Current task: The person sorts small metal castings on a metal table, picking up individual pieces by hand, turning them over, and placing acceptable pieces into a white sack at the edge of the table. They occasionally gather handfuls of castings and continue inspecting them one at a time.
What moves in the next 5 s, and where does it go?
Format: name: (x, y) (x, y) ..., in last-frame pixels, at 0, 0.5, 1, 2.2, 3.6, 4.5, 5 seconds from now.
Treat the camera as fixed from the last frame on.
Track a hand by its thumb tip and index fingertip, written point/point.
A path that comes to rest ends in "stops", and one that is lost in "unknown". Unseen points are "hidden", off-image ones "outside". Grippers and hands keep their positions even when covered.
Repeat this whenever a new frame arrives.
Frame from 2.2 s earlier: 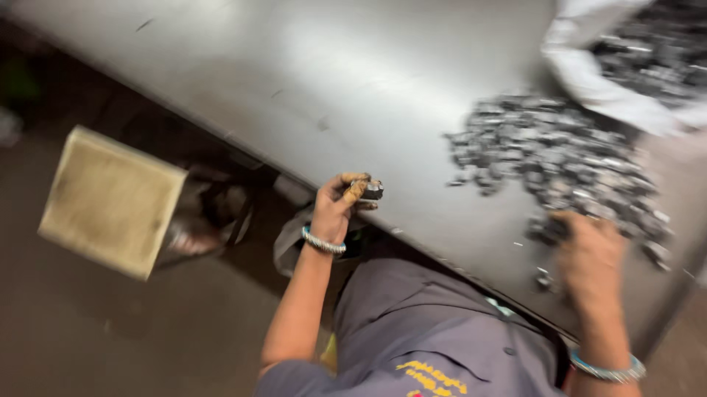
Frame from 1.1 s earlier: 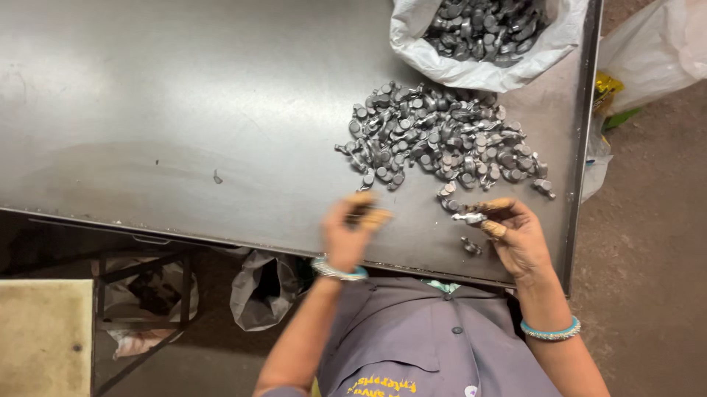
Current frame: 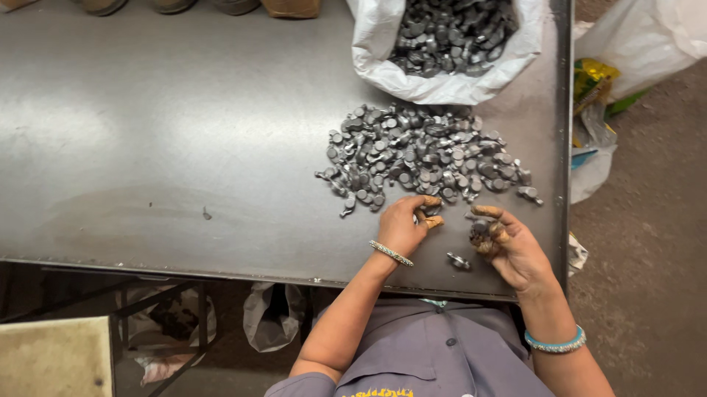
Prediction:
small metal casting: (481, 230) (468, 222) hidden hidden hidden hidden hidden
handful of metal castings: (426, 213) (431, 234) (390, 231) (400, 221) (411, 243) (401, 236) (422, 204)
small metal casting: hidden hidden hidden hidden (435, 213) (464, 215) (449, 192)
left hand: (439, 219)/(435, 201) (432, 212)/(439, 215) (385, 202)/(401, 217) (408, 212)/(402, 192) (421, 227)/(428, 214) (394, 207)/(416, 211) (413, 161)/(441, 173)
right hand: (489, 229)/(480, 215) (480, 226)/(466, 216) (431, 229)/(435, 210) (441, 209)/(440, 190) (470, 229)/(467, 216) (475, 214)/(462, 207) (457, 197)/(460, 175)

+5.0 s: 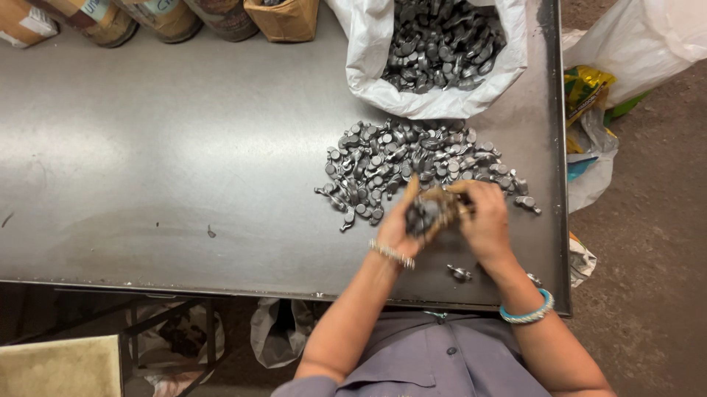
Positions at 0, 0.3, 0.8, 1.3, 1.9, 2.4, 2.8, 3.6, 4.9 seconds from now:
handful of metal castings: (421, 216) (431, 27) hidden hidden hidden hidden hidden hidden hidden
small metal casting: hidden hidden (457, 237) (408, 266) hidden hidden hidden hidden hidden
small metal casting: hidden hidden hidden hidden (466, 236) (476, 239) (451, 251) hidden hidden
cluster of metal castings: hidden hidden (357, 207) (357, 207) (353, 206) (400, 225) (418, 232) (407, 230) (407, 230)
left hand: (410, 174)/(439, 185) (390, 36)/(419, 19) (440, 252)/(434, 230) (409, 243)/(421, 241) (351, 230)/(325, 177) (404, 247)/(376, 209) (435, 255)/(423, 232) (271, 336)/(258, 345) (397, 252)/(397, 248)
right hand: (456, 208)/(458, 187) (443, 201)/(437, 186) (468, 243)/(473, 225) (448, 253)/(447, 237) (477, 239)/(469, 225) (488, 243)/(474, 231) (464, 253)/(456, 240) (445, 250)/(445, 229) (437, 219)/(433, 208)

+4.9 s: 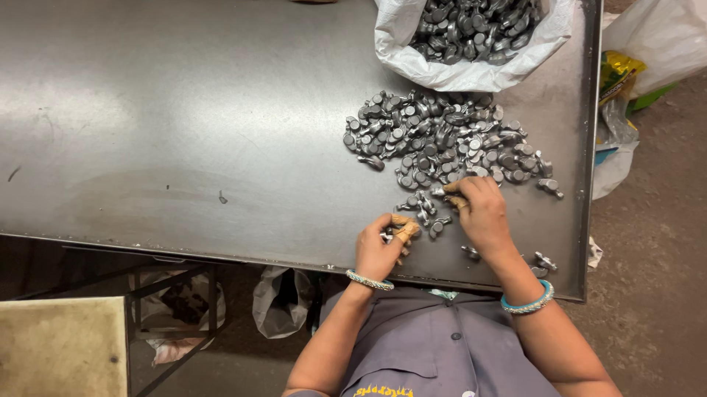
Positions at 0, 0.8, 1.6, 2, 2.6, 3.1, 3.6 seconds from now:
handful of metal castings: (392, 235) (423, 239) (410, 225) (409, 233) (404, 233) (405, 228) (418, 235)
small metal casting: (441, 193) (451, 222) hidden hidden hidden hidden hidden
small metal casting: hidden hidden (482, 215) (440, 221) hidden hidden hidden
small metal casting: hidden hidden hidden hidden (465, 219) (488, 215) hidden
left hand: (410, 229)/(410, 226) (442, 233)/(444, 229) (412, 213)/(424, 206) (409, 213)/(417, 212) (420, 227)/(422, 211) (418, 219)/(426, 211) (407, 205)/(430, 212)
right hand: (454, 198)/(451, 186) (464, 221)/(460, 216) (493, 220)/(480, 207) (452, 226)/(439, 207) (465, 229)/(468, 209) (501, 209)/(481, 207) (459, 216)/(455, 194)

